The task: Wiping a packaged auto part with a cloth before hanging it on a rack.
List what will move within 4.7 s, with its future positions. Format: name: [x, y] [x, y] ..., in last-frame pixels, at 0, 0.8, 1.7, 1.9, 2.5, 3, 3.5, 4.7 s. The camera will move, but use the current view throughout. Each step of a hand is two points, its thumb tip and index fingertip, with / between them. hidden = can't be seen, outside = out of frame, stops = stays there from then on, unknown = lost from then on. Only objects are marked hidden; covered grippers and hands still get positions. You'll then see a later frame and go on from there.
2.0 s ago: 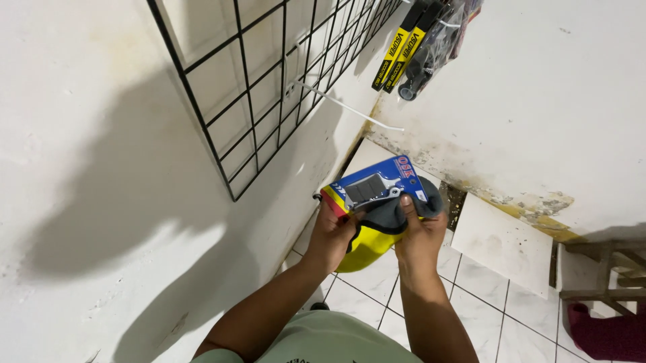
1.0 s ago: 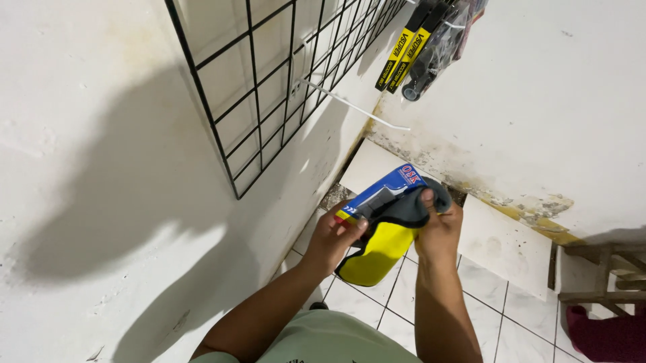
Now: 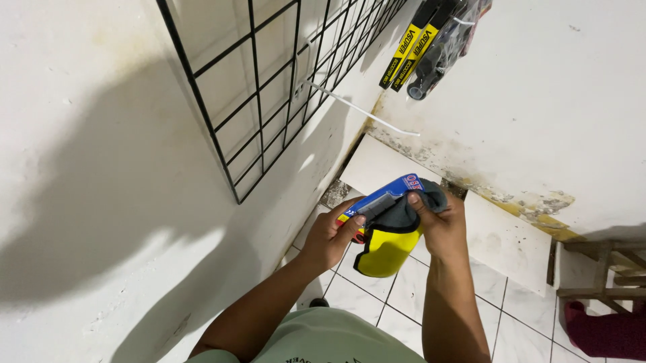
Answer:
OSK brake pad package: [380, 202] [378, 195] [385, 178] [367, 176] [385, 178] [383, 178] [375, 166] [378, 175]
gray and yellow cloth: [397, 228] [393, 223] [387, 232] [371, 217] [386, 215] [369, 220] [369, 221] [361, 215]
left hand: [361, 219]/[371, 203] [356, 218]/[364, 200] [377, 210]/[372, 165] [344, 183]/[371, 146] [352, 172]/[385, 177] [350, 173]/[382, 163] [340, 173]/[357, 159] [346, 197]/[350, 172]
right hand: [402, 195]/[410, 204] [402, 188]/[407, 197] [393, 218]/[388, 208] [353, 249]/[357, 216] [366, 247]/[367, 214] [354, 248]/[351, 211] [354, 239]/[345, 202] [353, 245]/[345, 211]

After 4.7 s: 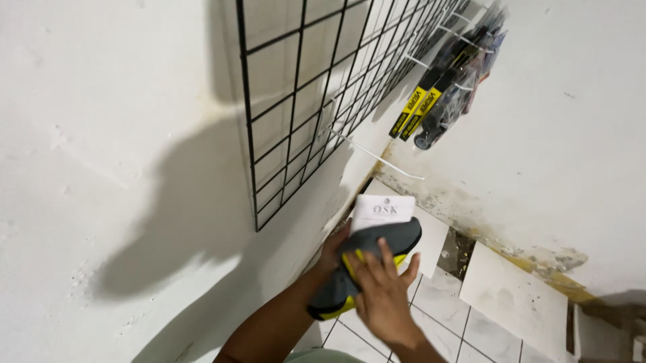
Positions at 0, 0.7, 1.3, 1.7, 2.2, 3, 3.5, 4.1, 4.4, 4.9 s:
OSK brake pad package: [382, 222] [381, 228] [380, 234] [383, 228] [378, 229] [368, 232] [369, 228] [381, 222] [381, 220] [369, 221]
gray and yellow cloth: [365, 260] [375, 259] [372, 258] [366, 263] [365, 269] [373, 280] [376, 287] [374, 281] [376, 279] [369, 279]
left hand: [351, 242]/[355, 218] [347, 226]/[361, 216] [346, 234]/[361, 223] [344, 231]/[362, 221] [347, 231]/[368, 234] [345, 220]/[382, 208] [345, 219]/[382, 207] [357, 218]/[395, 201] [357, 210]/[395, 201] [348, 211]/[387, 202]
right hand: [357, 290]/[350, 256] [363, 276]/[364, 239] [363, 277]/[365, 236] [365, 283]/[357, 247] [364, 303]/[348, 265] [379, 311]/[370, 271] [388, 317]/[373, 274] [386, 309]/[375, 264] [382, 304]/[371, 263] [377, 303]/[369, 263]

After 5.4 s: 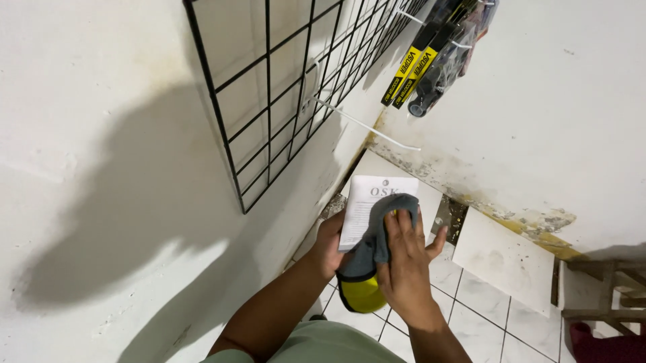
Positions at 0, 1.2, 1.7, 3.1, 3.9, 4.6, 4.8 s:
OSK brake pad package: [378, 212] [393, 188] [406, 190] [402, 161] [410, 169] [385, 173] [383, 183]
gray and yellow cloth: [376, 250] [373, 234] [380, 238] [377, 217] [390, 204] [379, 220] [386, 214]
left hand: [346, 217]/[365, 210] [359, 176]/[380, 186] [372, 175]/[398, 175] [365, 156]/[383, 155] [372, 161]/[394, 161] [351, 168]/[371, 165] [355, 174]/[370, 164]
right hand: [381, 259]/[389, 216] [364, 250]/[364, 210] [370, 250]/[369, 210] [374, 222]/[374, 179] [386, 205]/[393, 160] [375, 230]/[384, 186] [389, 222]/[401, 175]

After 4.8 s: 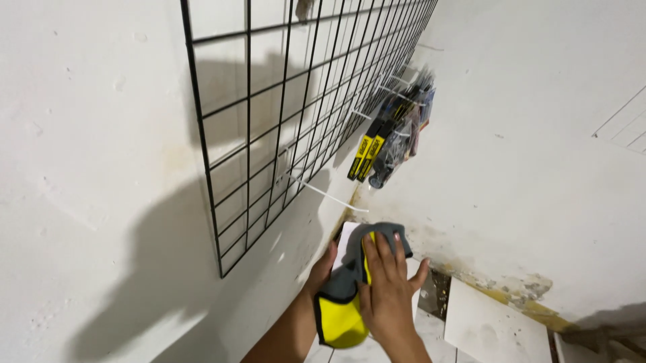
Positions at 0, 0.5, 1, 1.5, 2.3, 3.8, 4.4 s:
OSK brake pad package: [358, 250] [359, 248] [356, 251] [353, 253] [369, 242] [354, 245] [352, 246]
gray and yellow cloth: [357, 278] [356, 282] [359, 285] [371, 273] [358, 280] [367, 276] [377, 305]
left hand: [331, 244]/[345, 233] [325, 242]/[346, 247] [320, 237]/[352, 241] [322, 246]/[346, 240] [338, 238]/[359, 243] [327, 233]/[357, 228] [324, 238]/[352, 228]
right hand: [362, 287]/[365, 240] [360, 306]/[359, 256] [367, 307]/[369, 255] [377, 282]/[380, 239] [354, 286]/[361, 246] [375, 284]/[365, 254] [395, 281]/[390, 246]

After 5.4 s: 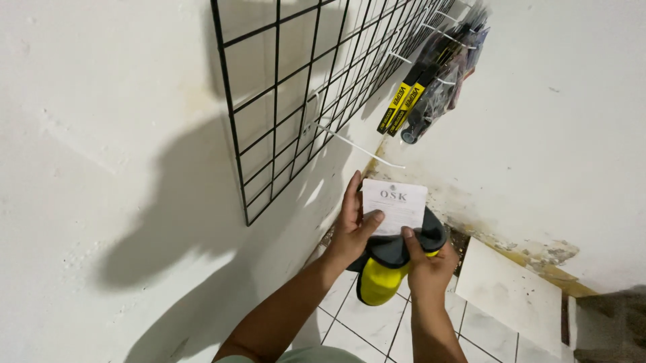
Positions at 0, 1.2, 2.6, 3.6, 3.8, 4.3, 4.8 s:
OSK brake pad package: [394, 209] [386, 204] [375, 204] [388, 221] [394, 217] [386, 216] [382, 219]
gray and yellow cloth: [392, 257] [389, 257] [369, 255] [374, 262] [372, 258] [376, 261] [382, 256]
left hand: [379, 217]/[363, 178] [353, 190]/[400, 184] [342, 194]/[367, 187] [354, 206]/[389, 210] [361, 211]/[389, 210] [364, 213]/[388, 205] [359, 209]/[377, 213]
right hand: [406, 233]/[414, 227] [388, 266]/[398, 239] [380, 278]/[360, 238] [360, 235]/[369, 202] [363, 236]/[370, 204] [376, 228]/[384, 195] [383, 226]/[391, 196]

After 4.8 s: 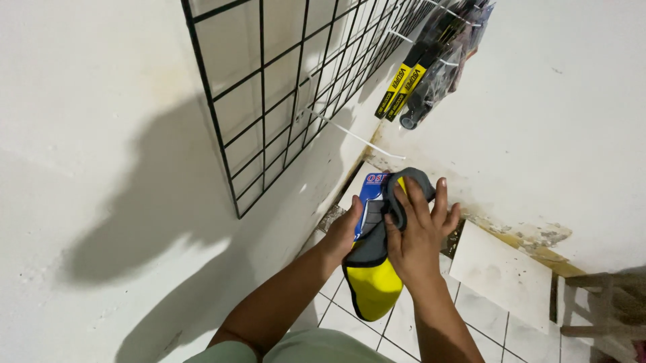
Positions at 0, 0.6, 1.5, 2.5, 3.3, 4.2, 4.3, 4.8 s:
OSK brake pad package: [384, 206] [382, 207] [388, 206] [382, 207] [377, 205] [379, 194] [381, 195] [397, 205]
gray and yellow cloth: [384, 244] [382, 244] [382, 238] [394, 238] [391, 233] [380, 251] [381, 251] [409, 216]
left hand: [361, 196]/[378, 200] [362, 189]/[377, 198] [370, 212]/[381, 208] [347, 197]/[376, 200] [340, 194]/[368, 193] [345, 179]/[378, 179] [349, 181]/[380, 174] [370, 192]/[405, 190]
right hand: [386, 214]/[395, 183] [386, 214]/[387, 186] [374, 229]/[365, 197] [398, 218]/[407, 189] [392, 220]/[401, 190] [388, 249]/[405, 219] [391, 246]/[412, 217] [383, 231]/[406, 200]

